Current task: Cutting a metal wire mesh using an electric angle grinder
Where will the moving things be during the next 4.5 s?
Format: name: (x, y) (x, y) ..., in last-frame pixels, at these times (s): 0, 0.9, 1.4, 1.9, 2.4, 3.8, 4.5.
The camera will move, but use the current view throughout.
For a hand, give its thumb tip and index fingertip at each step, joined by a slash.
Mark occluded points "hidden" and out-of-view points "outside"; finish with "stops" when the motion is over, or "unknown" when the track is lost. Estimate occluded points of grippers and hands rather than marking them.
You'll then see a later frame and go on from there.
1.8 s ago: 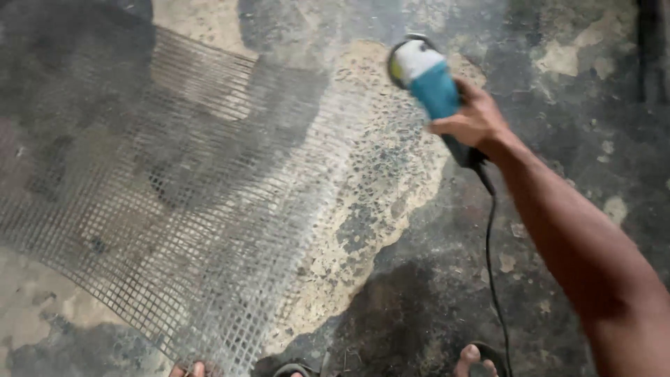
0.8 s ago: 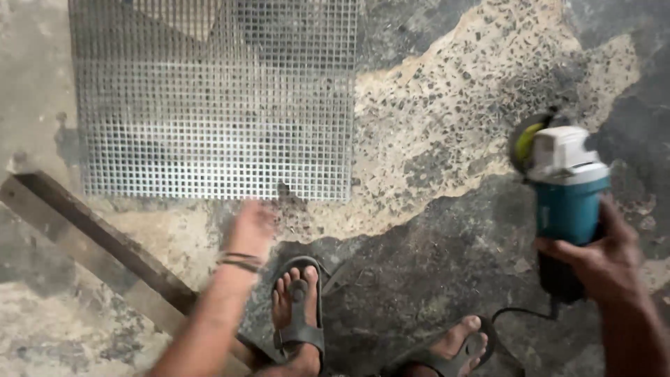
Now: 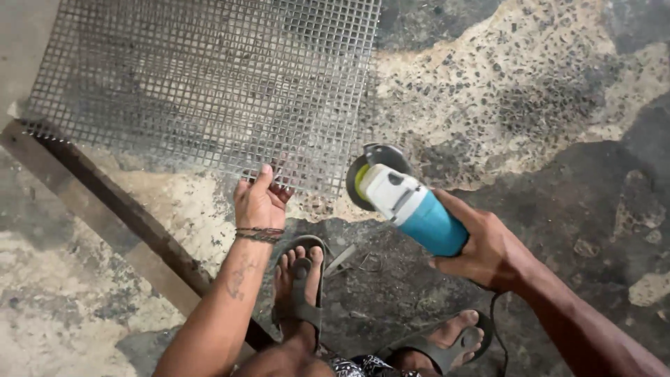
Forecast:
teal and white angle grinder: (427, 220) (403, 179) (434, 118) (565, 166) (562, 200) (452, 156) (412, 188)
metal wire mesh sheet: (209, 68) (208, 56) (211, 47) (245, 51) (287, 6) (295, 9) (294, 12)
left hand: (264, 169)/(256, 183) (245, 186)/(240, 186) (237, 189)/(230, 186) (276, 231)/(263, 217) (287, 149)/(283, 135) (243, 159)/(242, 151) (235, 161)/(234, 153)
right hand: (429, 268)/(430, 194) (413, 219)/(406, 156) (428, 163)/(435, 95) (554, 228)/(570, 145) (553, 254)/(571, 178) (453, 199)/(462, 133) (430, 233)/(422, 160)

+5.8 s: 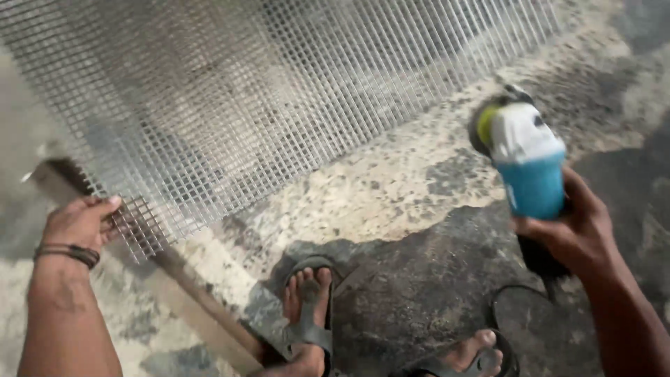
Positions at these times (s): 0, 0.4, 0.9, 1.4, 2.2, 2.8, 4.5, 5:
teal and white angle grinder: (531, 185) (526, 210) (439, 220) (371, 240) (399, 223) (484, 175) (452, 205) (552, 193)
metal wire mesh sheet: (251, 63) (247, 89) (249, 101) (257, 112) (262, 90) (263, 73) (257, 74) (265, 87)
left hand: (113, 203)/(107, 200) (171, 238)/(176, 238) (221, 229)/(230, 229) (263, 225)/(266, 232) (247, 231)/(250, 224) (220, 240)/(226, 235) (218, 240)/(224, 228) unknown
right hand: (518, 229)/(539, 167) (514, 256)/(532, 197) (431, 269)/(442, 198) (379, 281)/(380, 210) (408, 266)/(412, 196) (478, 218)/(503, 151) (454, 251)/(470, 181) (521, 232)/(565, 163)

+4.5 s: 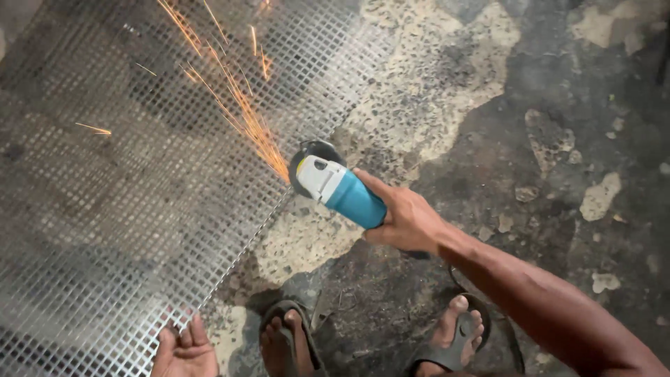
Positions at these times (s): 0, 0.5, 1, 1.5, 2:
teal and white angle grinder: (352, 198) (422, 151) (490, 127) (441, 225) (434, 209)
metal wire mesh sheet: (141, 157) (153, 166) (165, 174) (175, 181) (163, 181)
right hand: (373, 237)/(356, 171) (415, 194)/(419, 123) (478, 174)/(500, 101) (462, 276)/(446, 190) (451, 252)/(438, 176)

